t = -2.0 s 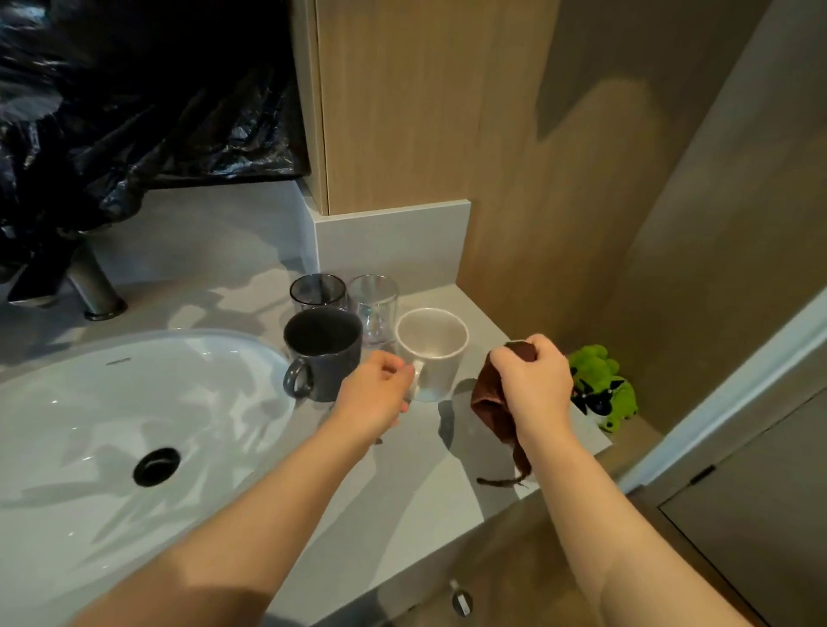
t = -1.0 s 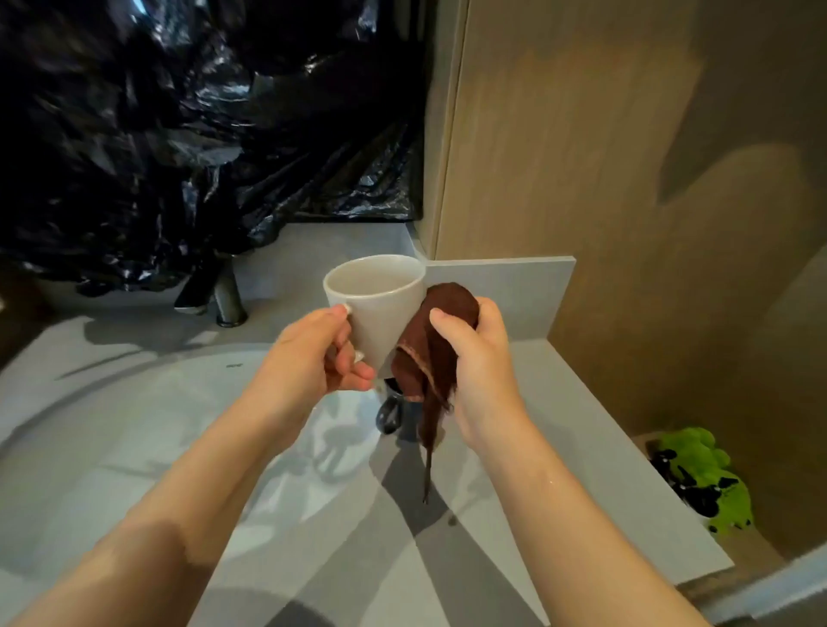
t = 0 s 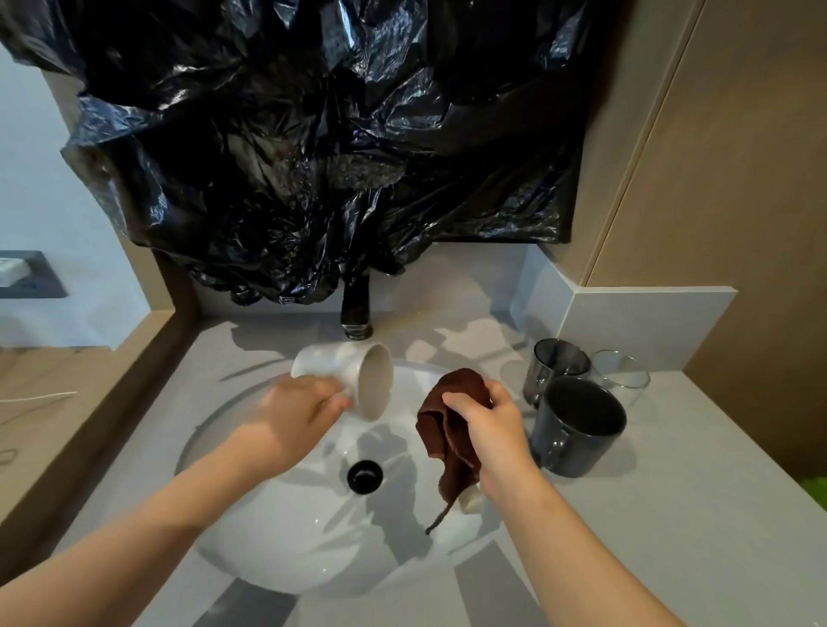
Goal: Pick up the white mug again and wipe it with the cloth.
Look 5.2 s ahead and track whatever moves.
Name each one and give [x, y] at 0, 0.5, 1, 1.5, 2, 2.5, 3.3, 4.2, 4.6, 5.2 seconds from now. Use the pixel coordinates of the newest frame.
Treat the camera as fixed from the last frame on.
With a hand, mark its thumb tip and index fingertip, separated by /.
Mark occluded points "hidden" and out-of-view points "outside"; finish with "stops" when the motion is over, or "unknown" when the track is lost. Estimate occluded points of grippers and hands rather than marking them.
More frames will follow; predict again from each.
white mug: [346, 379] [355, 367] [386, 424] [409, 391] [419, 386] [397, 377] [415, 371] [420, 369] [411, 363] [430, 375]
brown cloth: [448, 427] [460, 417] [448, 427] [430, 434] [443, 412] [423, 417] [423, 434] [429, 443] [418, 432] [449, 431]
left hand: [348, 389]/[329, 420] [365, 388]/[334, 413] [356, 389]/[357, 418] [393, 375]/[395, 399] [405, 371]/[407, 399] [386, 366]/[388, 386] [400, 362]/[403, 389] [389, 350]/[387, 380] [390, 352]/[391, 382] [391, 352]/[381, 388]
right hand: [447, 390]/[455, 382] [454, 390]/[464, 381] [452, 418]/[457, 406] [433, 384]/[415, 356] [432, 371]/[464, 313] [421, 404]/[408, 343] [430, 362]/[426, 326] [443, 347]/[439, 325] [426, 357]/[446, 311] [455, 338]/[436, 342]

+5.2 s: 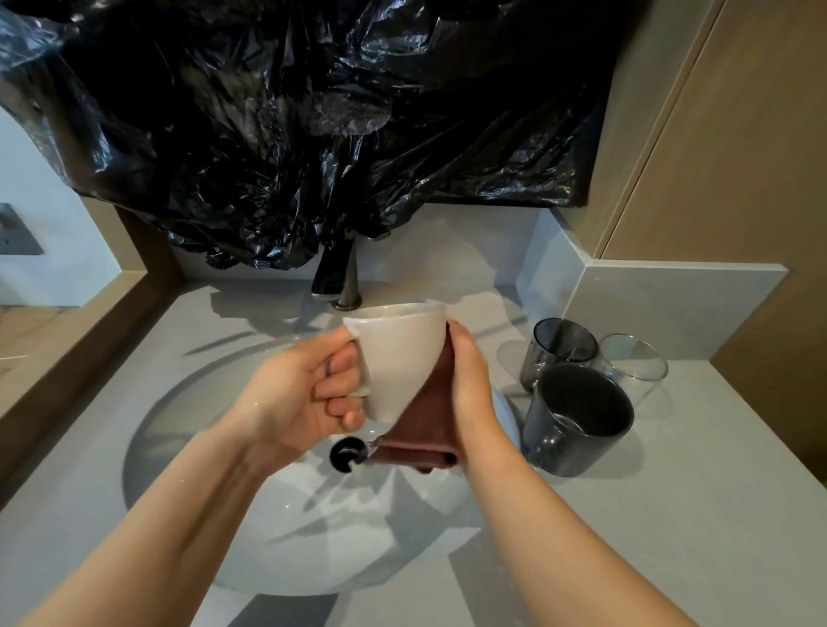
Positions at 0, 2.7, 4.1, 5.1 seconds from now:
white mug: [397, 358] [382, 359] [379, 381] [365, 378]
brown cloth: [424, 420] [415, 443] [434, 446] [428, 437]
left hand: [353, 329]/[334, 372] [362, 330]/[364, 305] [392, 360]/[359, 291] [375, 360]/[345, 315]
right hand: [436, 315]/[416, 318] [440, 323]/[430, 286] [445, 316]/[426, 336] [429, 311]/[414, 324]

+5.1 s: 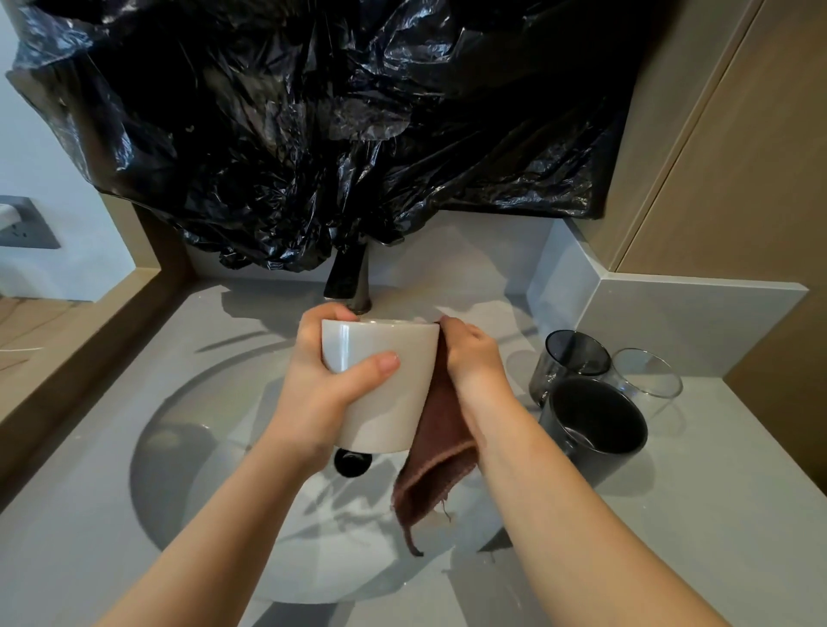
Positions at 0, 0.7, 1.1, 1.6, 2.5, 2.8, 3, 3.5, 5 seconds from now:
white mug: [379, 385] [362, 353] [356, 334] [334, 323] [398, 375] [390, 373] [381, 376] [399, 400] [328, 424]
brown cloth: [437, 446] [409, 446] [412, 460] [371, 419] [436, 452] [426, 454] [400, 445] [465, 466] [412, 456]
left hand: [390, 368]/[359, 321] [328, 313]/[389, 313] [341, 301]/[338, 292] [347, 313]/[394, 322] [386, 372]/[398, 333] [378, 365]/[388, 344] [376, 359]/[379, 341] [382, 403]/[407, 318] [348, 392]/[398, 403]
right hand: [441, 318]/[426, 331] [440, 341]/[422, 310] [432, 352]/[428, 340] [382, 340]/[362, 297] [447, 313]/[434, 298] [437, 327]/[404, 340] [437, 344]/[430, 310] [421, 341]/[422, 334] [387, 474]/[369, 435]

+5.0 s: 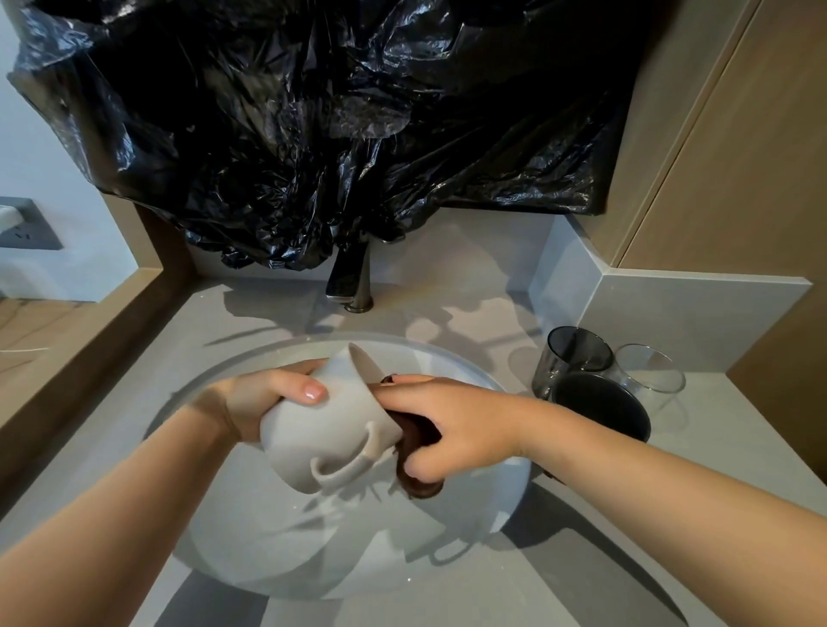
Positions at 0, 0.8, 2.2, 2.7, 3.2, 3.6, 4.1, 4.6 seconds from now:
white mug: [331, 421] [376, 381] [369, 411] [384, 402] [394, 386] [421, 365] stops
brown cloth: [415, 452] [423, 478] [440, 382] [424, 508] [433, 478] [436, 450] stops
left hand: [351, 389]/[401, 399] [373, 351]/[401, 370] [387, 361]/[396, 399] [384, 358]/[405, 382] [345, 317]/[410, 358] [390, 333]/[407, 302] [405, 328]/[414, 303] [389, 321]/[406, 321]
right hand: [391, 470]/[372, 432] [358, 444]/[362, 406] [417, 444]/[392, 433] [390, 467]/[382, 435] [404, 444]/[419, 432] [403, 386]/[395, 357] [413, 385]/[397, 363] [403, 385]/[388, 361]

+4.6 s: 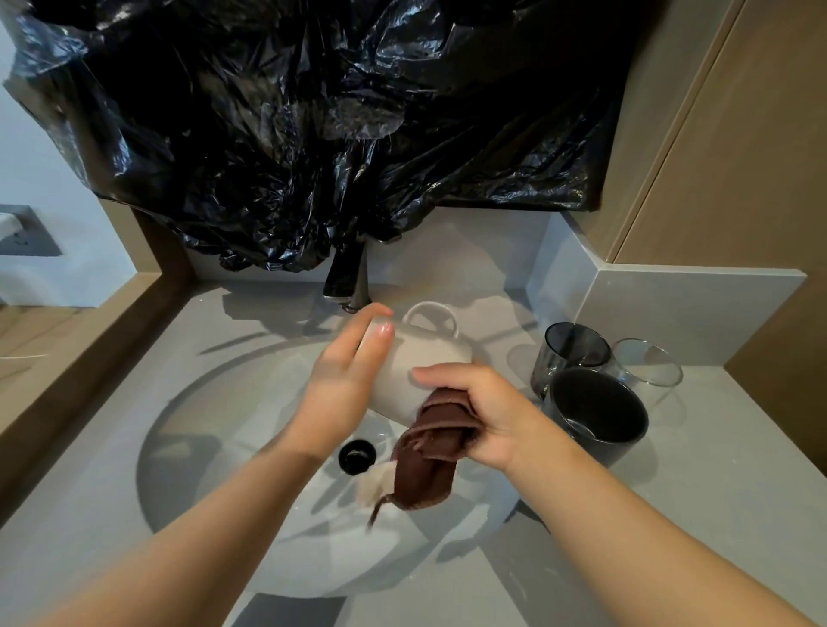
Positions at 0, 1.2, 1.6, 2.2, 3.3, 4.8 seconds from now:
white mug: [417, 362] [407, 385] [370, 452] [389, 445] [397, 423] [498, 465]
brown cloth: [432, 450] [451, 445] [458, 510] [460, 503] [449, 453] [756, 580]
left hand: [385, 319]/[402, 320] [381, 346]/[390, 320] [418, 375]/[418, 421] [415, 397]/[422, 411] [389, 378]/[365, 420] [434, 428]/[430, 483]
right hand: [400, 383]/[386, 360] [409, 371]/[390, 373] [378, 496]/[411, 479] [391, 489]/[406, 469] [403, 415]/[414, 402] [723, 523]/[741, 496]

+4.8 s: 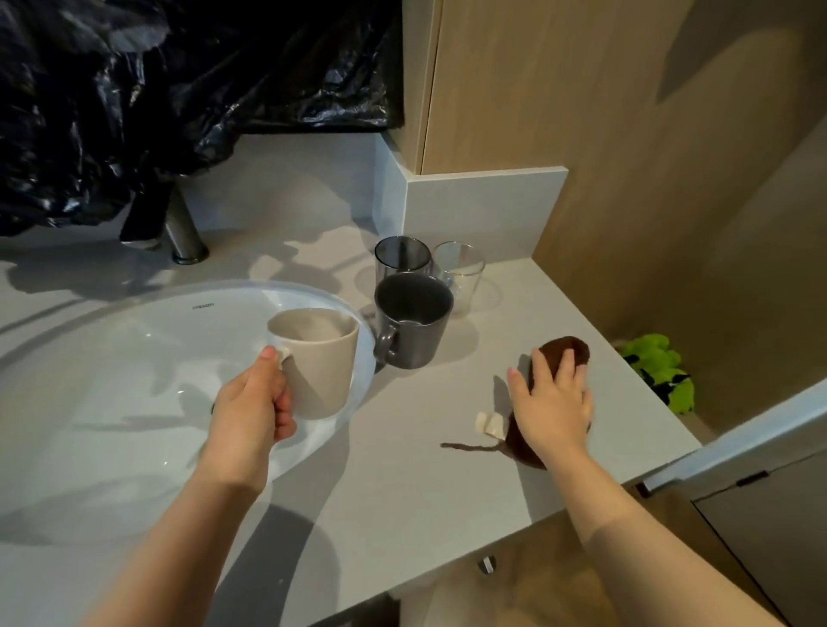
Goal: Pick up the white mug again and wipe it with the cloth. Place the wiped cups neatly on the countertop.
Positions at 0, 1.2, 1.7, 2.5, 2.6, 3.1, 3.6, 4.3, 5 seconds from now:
white mug: [315, 359] [90, 460] outside [495, 383] [512, 365] [502, 323] [495, 320] stops
brown cloth: [540, 401] [330, 480] [198, 514] [548, 430] [562, 428] [560, 421] [481, 432] [305, 516] [335, 522]
left hand: [267, 348]/[265, 394] [20, 448]/[6, 526] outside [448, 361]/[455, 416] [469, 348]/[480, 400] [471, 330]/[496, 366] [463, 380]/[466, 372] [280, 504]/[280, 483] [373, 347]/[381, 353]
right hand: [517, 368]/[533, 347] [296, 480]/[301, 439] [203, 505]/[184, 453] [590, 404]/[586, 382] [606, 402]/[602, 380] [605, 386]/[597, 367] [504, 391]/[502, 380] [308, 529]/[309, 508] [460, 366]/[449, 373]

